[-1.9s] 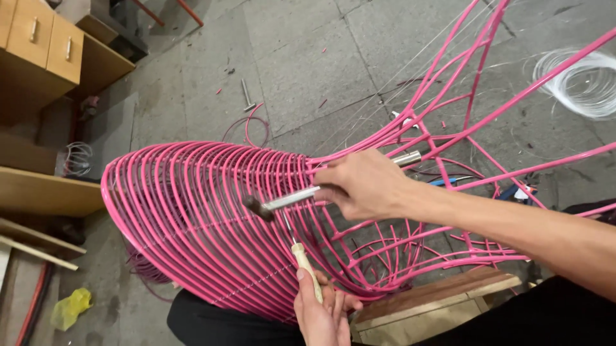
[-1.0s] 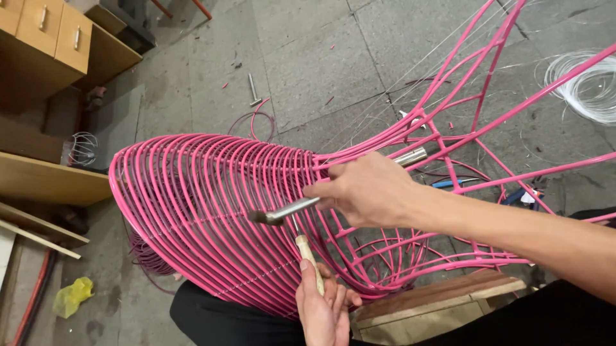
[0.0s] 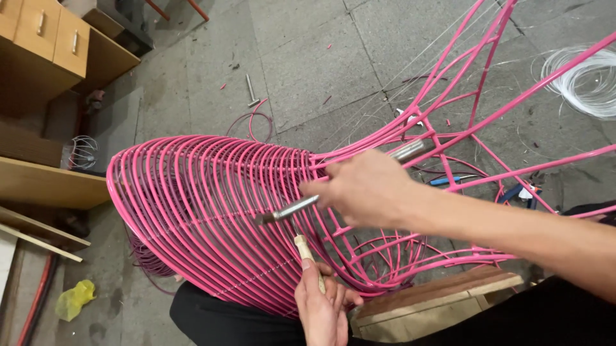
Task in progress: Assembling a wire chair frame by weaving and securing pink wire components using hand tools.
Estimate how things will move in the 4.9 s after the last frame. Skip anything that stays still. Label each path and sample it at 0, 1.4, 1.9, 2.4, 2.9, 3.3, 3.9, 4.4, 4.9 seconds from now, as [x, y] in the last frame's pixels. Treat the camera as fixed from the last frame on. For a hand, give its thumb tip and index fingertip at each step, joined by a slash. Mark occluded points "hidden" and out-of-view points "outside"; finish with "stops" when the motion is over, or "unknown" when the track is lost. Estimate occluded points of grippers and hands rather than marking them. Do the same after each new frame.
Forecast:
large hammer with dark head: [318, 198] [311, 175] [310, 191] [316, 188] [307, 180] [313, 193] [321, 199] [304, 188] [305, 188]
knife with cream handle: [302, 246] [301, 244] [303, 242] [297, 245] [296, 244] [296, 244] [290, 249] stops
left hand: [303, 263]/[329, 270] [301, 261]/[325, 269] [301, 259]/[328, 268] [297, 263]/[323, 270] [295, 262]/[322, 270] [297, 262]/[322, 270] [291, 268]/[318, 275] [291, 264]/[317, 270] [287, 266]/[314, 270]
right hand: [331, 207]/[308, 193] [315, 184]/[313, 169] [317, 203]/[317, 188] [322, 195]/[320, 183] [315, 191]/[311, 175] [319, 205]/[317, 189] [322, 207]/[322, 194] [311, 197]/[308, 181] [314, 198]/[312, 185]

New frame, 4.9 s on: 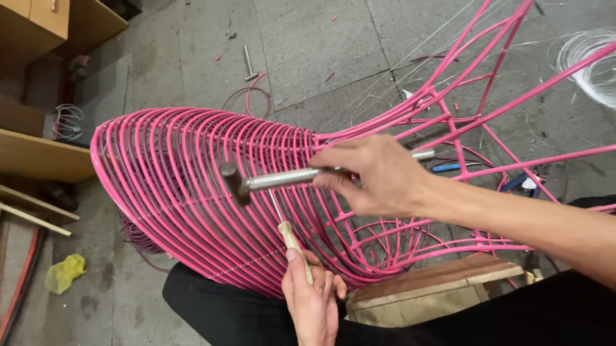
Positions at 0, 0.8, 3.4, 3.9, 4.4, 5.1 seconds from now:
large hammer with dark head: [310, 174] [318, 179] hidden hidden [316, 111] [316, 111]
small silver T-shaped hammer: [248, 62] [248, 62] [248, 62] [274, 73] [318, 99] [288, 133]
knife with cream handle: [288, 234] [285, 234] hidden hidden hidden [60, 124]
pink wire chair frame: [323, 186] [323, 186] hidden hidden hidden [232, 142]
right hand: [320, 186]/[318, 171] [323, 190]/[323, 177] [239, 75]/[235, 59] [248, 85]/[240, 79] [290, 100]/[290, 98] [250, 117]/[252, 111]

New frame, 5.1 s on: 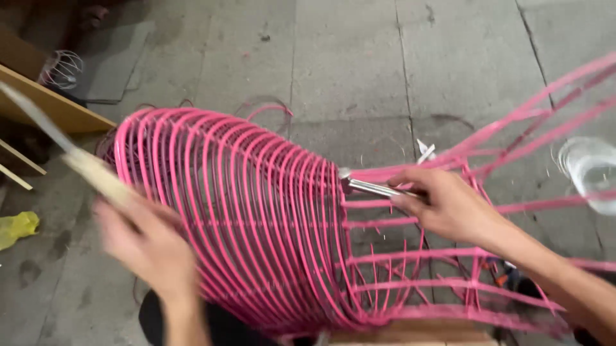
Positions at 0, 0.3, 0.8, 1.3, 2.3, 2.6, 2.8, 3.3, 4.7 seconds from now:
small silver T-shaped hammer: [383, 190] [425, 234] [390, 260] [372, 253] [366, 262] [386, 238] [370, 260] [364, 256] [383, 202]
knife with cream handle: [89, 168] [350, 276] [347, 271] [345, 272] [343, 269] [338, 268] [338, 270] [334, 270] [344, 226]
left hand: [133, 201]/[156, 202] [357, 300]/[361, 293] [351, 286]/[363, 286] [348, 285]/[362, 281] [347, 283]/[365, 282] [342, 287]/[360, 284] [340, 284]/[360, 282] [338, 286]/[358, 282] [345, 238]/[364, 239]
right hand: [397, 201]/[395, 186] [451, 269]/[430, 227] [416, 278]/[392, 244] [409, 271]/[363, 237] [407, 290]/[356, 251] [420, 273]/[375, 233] [406, 277]/[362, 242] [406, 267]/[366, 240] [419, 235]/[382, 197]

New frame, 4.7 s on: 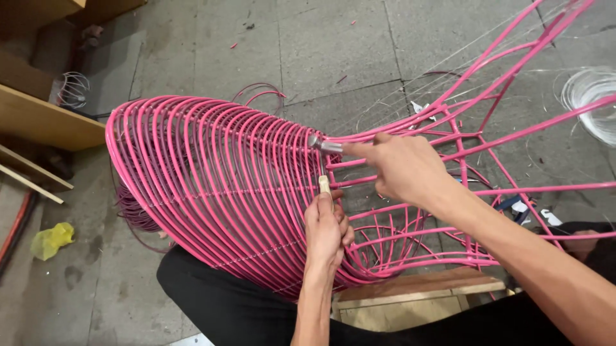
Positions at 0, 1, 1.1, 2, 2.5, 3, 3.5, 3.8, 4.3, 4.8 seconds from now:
small silver T-shaped hammer: [345, 149] [374, 170] [369, 169] [339, 186] [349, 183] [380, 177] [369, 204] [358, 174] [345, 153] [322, 133]
knife with cream handle: [323, 184] [323, 183] [323, 183] [325, 187] [330, 185] [315, 198] [325, 226] [308, 211] [287, 216] [284, 189]
left hand: [325, 194]/[343, 194] [321, 191]/[338, 196] [320, 192]/[337, 196] [322, 194]/[339, 198] [326, 193]/[344, 196] [312, 210]/[332, 215] [339, 236]/[341, 246] [314, 222]/[310, 217] [290, 233]/[287, 222] [286, 196]/[277, 180]
right hand: [382, 176]/[345, 147] [371, 201]/[378, 173] [366, 201]/[375, 173] [353, 220]/[349, 186] [366, 209]/[374, 179] [386, 205]/[392, 174] [377, 222]/[377, 196] [372, 198]/[371, 159] [361, 170]/[342, 139] [345, 148]/[324, 122]

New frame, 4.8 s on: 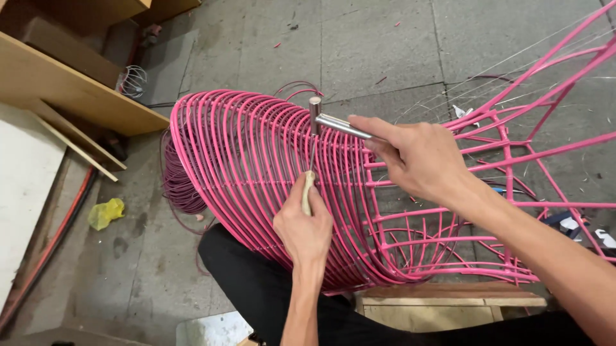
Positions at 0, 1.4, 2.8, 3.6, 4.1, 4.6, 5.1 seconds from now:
small silver T-shaped hammer: [349, 129] [342, 133] [360, 162] [360, 191] [352, 195] [355, 198] [360, 183]
knife with cream handle: [309, 181] [319, 176] [331, 232] [339, 231] [339, 227] [338, 223] [345, 223]
left hand: [310, 188]/[303, 172] [323, 179]/[318, 167] [336, 245]/[332, 241] [342, 244]/[340, 242] [343, 238]/[341, 242] [343, 236]/[352, 237] [350, 235]/[362, 238]
right hand: [371, 145]/[352, 118] [364, 150]/[346, 131] [381, 182]/[380, 165] [384, 204]/[382, 187] [377, 209]/[378, 194] [377, 204]/[373, 185] [388, 190]/[389, 177]

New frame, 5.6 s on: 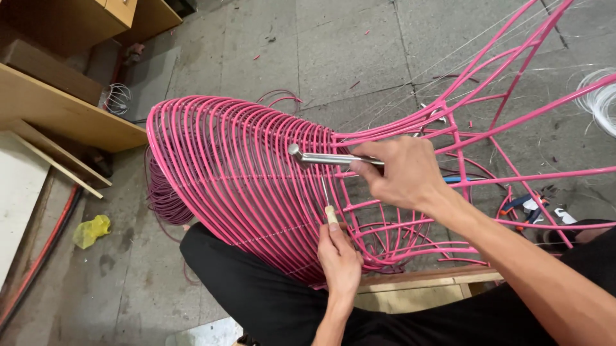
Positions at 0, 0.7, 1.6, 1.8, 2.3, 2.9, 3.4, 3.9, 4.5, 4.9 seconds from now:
small silver T-shaped hammer: [333, 160] [334, 172] [337, 180] [339, 169] [338, 183] [334, 180] [337, 185] [339, 170] [333, 167] [333, 173]
right hand: [355, 167]/[354, 157] [357, 181]/[354, 168] [359, 182]/[357, 172] [363, 175]/[360, 166] [362, 189]/[357, 176] [354, 184]/[351, 172] [359, 189]/[358, 177] [361, 178]/[359, 167] [356, 174]/[356, 163] [355, 183]/[356, 171]

